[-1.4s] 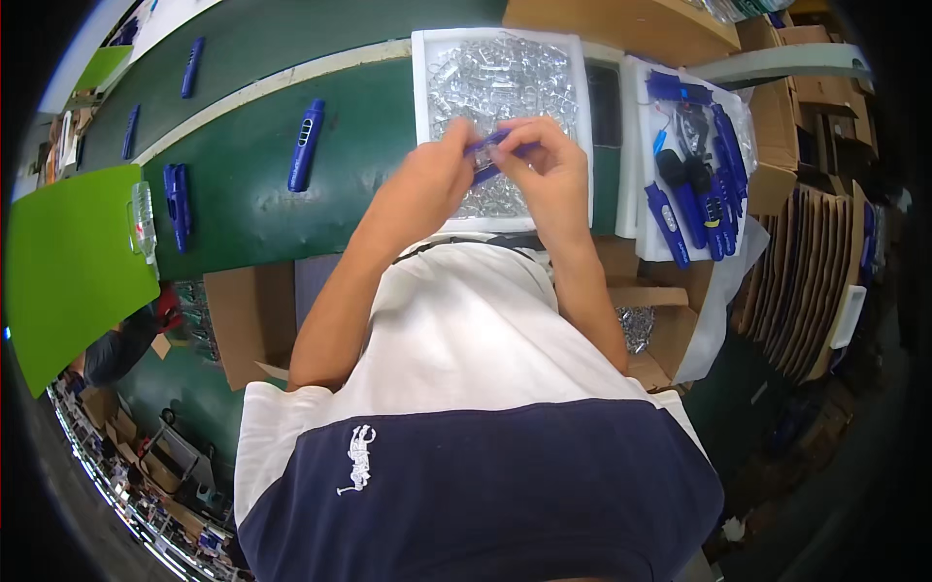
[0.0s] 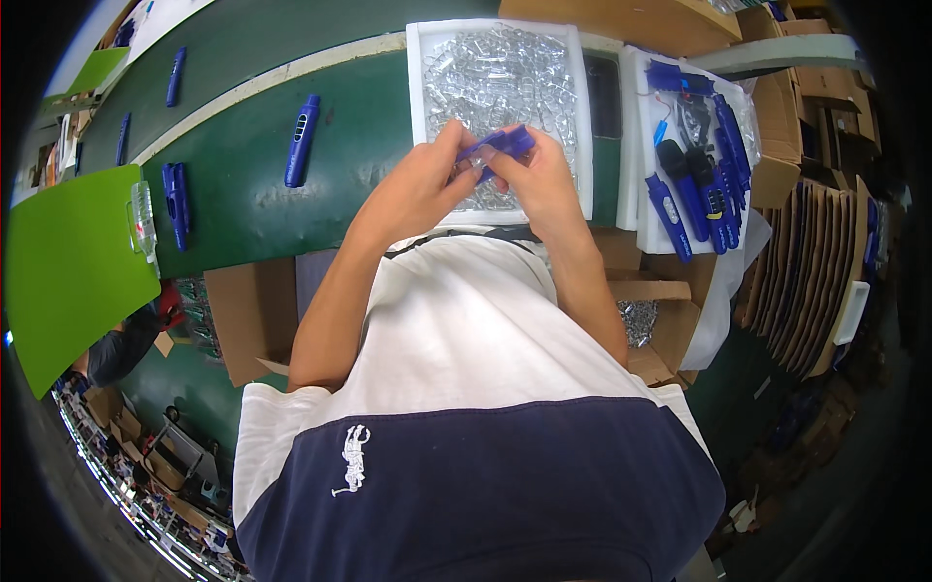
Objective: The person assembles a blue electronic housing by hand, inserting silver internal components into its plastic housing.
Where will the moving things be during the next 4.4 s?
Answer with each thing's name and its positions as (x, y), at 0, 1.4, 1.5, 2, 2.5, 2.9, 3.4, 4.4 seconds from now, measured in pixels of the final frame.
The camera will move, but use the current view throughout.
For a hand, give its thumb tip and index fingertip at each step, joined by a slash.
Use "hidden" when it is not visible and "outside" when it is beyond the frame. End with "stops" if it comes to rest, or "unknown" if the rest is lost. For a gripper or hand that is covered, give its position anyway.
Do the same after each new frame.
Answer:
blue plastic housing: (491, 151) (474, 165) (477, 166) (476, 178) (475, 178) (454, 177) (470, 173) (466, 190)
silver oval insert: (481, 157) (471, 173) (472, 176) (481, 186) (474, 187) (471, 163) (492, 169) (479, 188)
left hand: (476, 174)/(468, 159) (449, 172)/(438, 186) (451, 175)/(438, 192) (456, 188)/(448, 210) (447, 188)/(435, 205) (377, 187)/(415, 154) (403, 190)/(438, 145) (445, 228)/(416, 174)
right hand: (479, 150)/(486, 148) (489, 160)/(493, 144) (490, 163)/(495, 146) (494, 163)/(499, 151) (497, 175)/(494, 151) (498, 197)/(500, 156) (498, 205)/(506, 139) (495, 221)/(494, 176)

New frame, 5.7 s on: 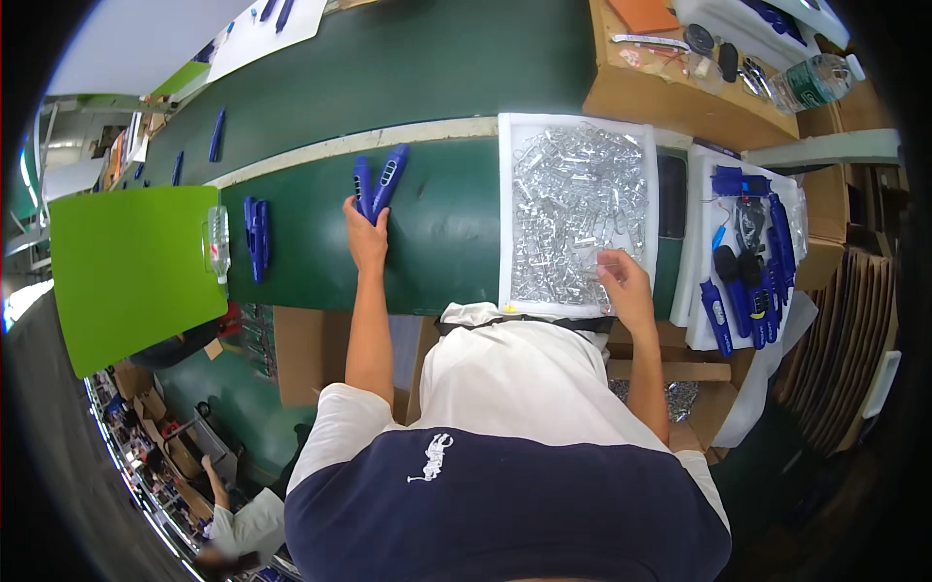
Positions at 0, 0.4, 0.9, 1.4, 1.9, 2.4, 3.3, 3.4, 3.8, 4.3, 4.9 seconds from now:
blue plastic housing: (363, 189) (313, 111) (297, 114) stops
blue plastic housing: (389, 179) (329, 102) (391, 63) (506, 47) (431, 64) stops
blue plastic housing: hidden hidden hidden hidden hidden (262, 237) (350, 247) (357, 237) (415, 219) (471, 267) (538, 247)
silver oval insert: (358, 183) (307, 110) (306, 103) (306, 103) (306, 103) (306, 103) (306, 103) hidden hidden hidden hidden
silver oval insert: hidden hidden hidden hidden hidden (609, 264) (618, 253) (620, 247) (589, 272) (547, 386) (596, 297)
left hand: (385, 207)/(352, 197) (332, 116)/(307, 125) (395, 77)/(373, 75) (508, 77)/(486, 62) (415, 89)/(405, 88) (287, 231)/(267, 236) (362, 237)/(345, 243) (371, 244)/(355, 239) (419, 237)/(401, 220) (483, 291)/(489, 230) (544, 284)/(532, 254)
right hand: (600, 269)/(600, 255) (613, 274)/(615, 264) (614, 266)/(615, 259) (612, 265)/(613, 257) (613, 265)/(614, 255) (598, 268)/(610, 255) (616, 262)/(618, 250) (616, 254)/(616, 243) (597, 273)/(586, 258) (561, 385)/(528, 384) (589, 297)/(587, 290)

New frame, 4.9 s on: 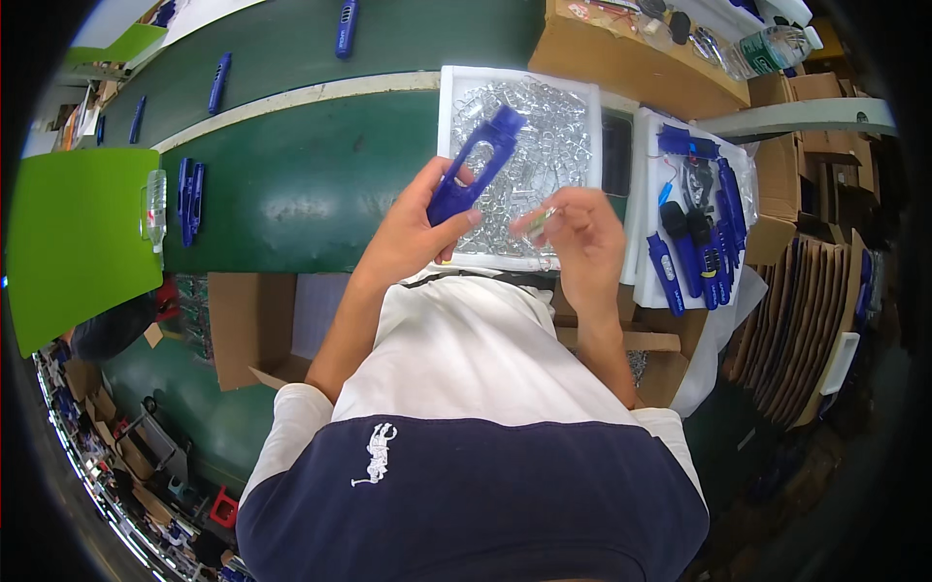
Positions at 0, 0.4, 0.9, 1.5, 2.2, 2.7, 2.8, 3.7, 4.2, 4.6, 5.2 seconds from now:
blue plastic housing: (473, 167) (490, 177) (499, 185) (500, 187) (501, 190) (502, 197) (498, 202) (484, 232) (479, 234) (488, 238) (488, 234)
silver oval insert: (537, 223) (490, 176) (499, 187) (500, 191) (497, 196) (491, 209) (490, 212) (481, 231) (496, 229) (505, 241) (508, 236)
left hand: (480, 213)/(467, 184) (496, 222)/(485, 193) (502, 227)/(483, 195) (497, 206)/(489, 199) (487, 201)/(484, 199) (490, 210)/(479, 206) (489, 212)/(477, 210) (453, 237)/(447, 232) (426, 232)/(449, 198) (438, 245)/(460, 218) (441, 248)/(465, 237)
right hand: (529, 223)/(527, 214) (499, 169)/(507, 161) (510, 172)/(521, 172) (505, 180)/(521, 185) (497, 189)/(506, 197) (502, 197)/(508, 182) (500, 201)/(503, 185) (494, 235)/(495, 218) (510, 269)/(518, 236) (516, 274)/(528, 234) (520, 274)/(526, 240)

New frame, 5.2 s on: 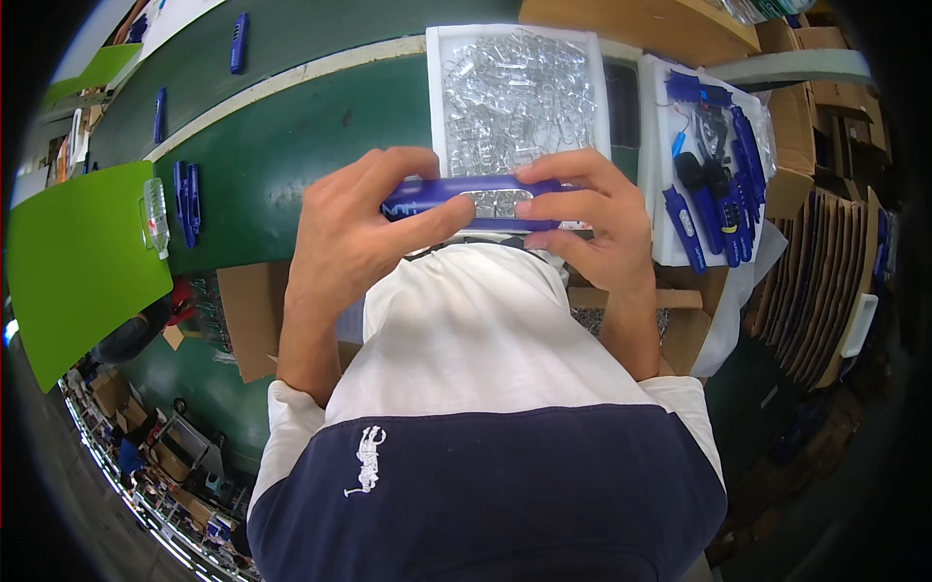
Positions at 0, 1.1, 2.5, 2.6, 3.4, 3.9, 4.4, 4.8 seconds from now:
blue plastic housing: (478, 202) (330, 50) outside stops
blue plastic housing: (194, 199) (194, 199) (195, 184) (198, 192) (294, 133) (358, 128) (400, 126) (456, 126)
silver oval insert: (497, 204) (330, 51) outside outside hidden hidden hidden hidden
silver oval insert: hidden hidden hidden hidden (542, 163) (558, 180) (576, 196) (517, 144)
left hand: (437, 219)/(459, 205) (345, 94)/(330, 67) (214, 198)/(196, 209) (209, 211)/(195, 217) (309, 163)/(301, 164) (372, 159)/(350, 145) (422, 161)/(403, 140) (455, 165)/(463, 137)

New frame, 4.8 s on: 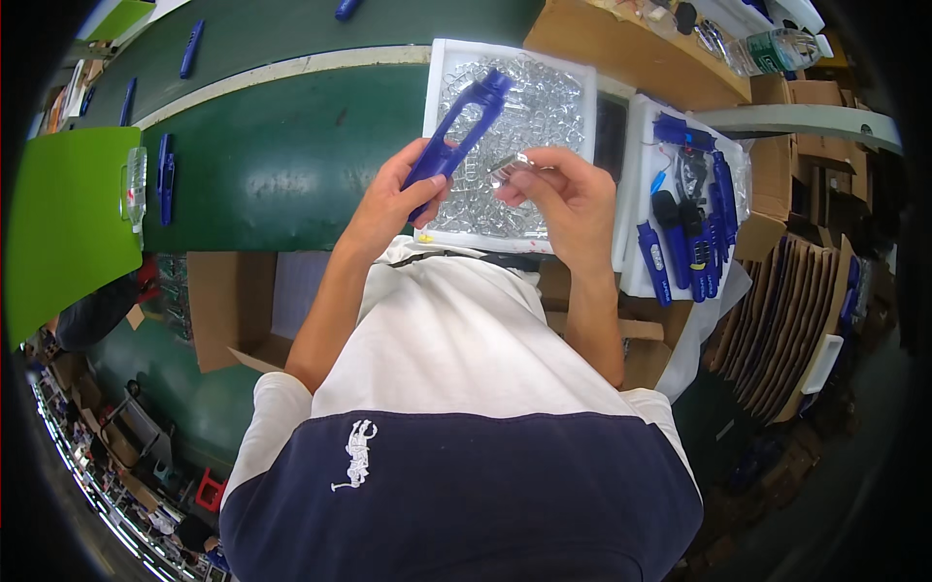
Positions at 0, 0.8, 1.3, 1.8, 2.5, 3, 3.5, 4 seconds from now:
blue plastic housing: (457, 141) (465, 148) (460, 139) (480, 150) (505, 166) (505, 175) (502, 174) (498, 181)
silver oval insert: (508, 166) (490, 185) (464, 199) (501, 158) (508, 166) (511, 180) (500, 178) (489, 181)
left hand: (444, 178)/(455, 151) (460, 176)/(471, 153) (458, 169)/(464, 149) (472, 183)/(479, 171) (492, 199)/(493, 174) (495, 203)/(496, 179) (484, 185)/(475, 181) (473, 182)/(461, 183)
right hand: (517, 174)/(514, 150) (498, 166)/(503, 166) (464, 205)/(466, 179) (515, 141)/(517, 135) (531, 148)/(541, 150) (531, 158)/(542, 168) (507, 170)/(536, 181) (497, 170)/(542, 133)

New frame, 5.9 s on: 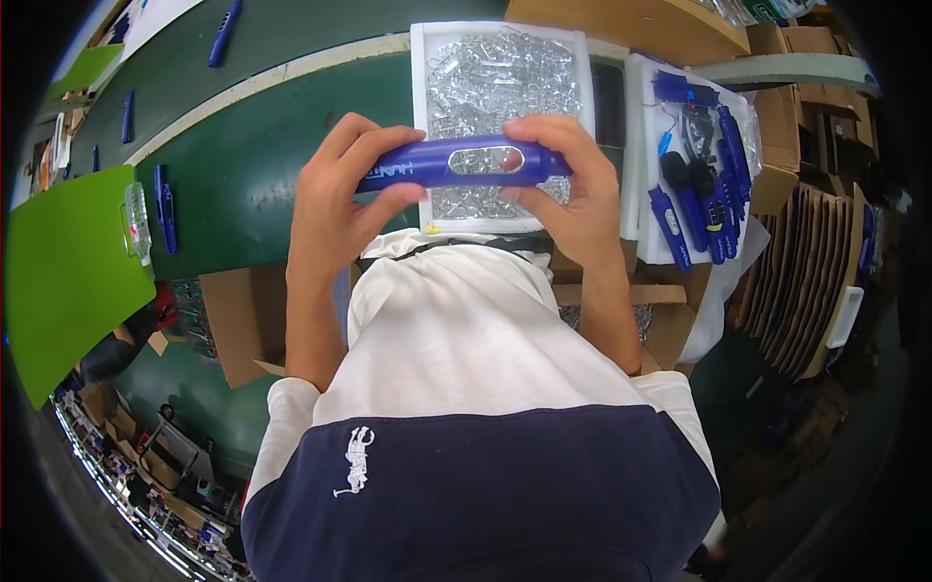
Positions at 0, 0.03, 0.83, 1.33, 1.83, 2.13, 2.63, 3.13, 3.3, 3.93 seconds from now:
blue plastic housing: (463, 164) (463, 164) (462, 179) (469, 172) (469, 150) (368, 65) outside outside stops
silver oval insert: (485, 160) (485, 160) (500, 171) (500, 160) (484, 143) (381, 55) outside stops
left hand: (414, 178)/(416, 135) (410, 173)/(414, 136) (387, 130)/(422, 116) (448, 208)/(430, 122) (417, 126)/(401, 130) (341, 73)/(339, 69) outside (338, 28)/(325, 17) (262, 106)/(249, 96) (199, 214)/(180, 215)
right hand: (503, 194)/(515, 134) (503, 194)/(513, 135) (504, 205)/(512, 146) (504, 199)/(513, 142) (495, 166)/(504, 118) (513, 176)/(526, 143) (511, 199)/(521, 170) (531, 195)/(530, 185) (531, 198)/(532, 185) (541, 200)/(537, 187)

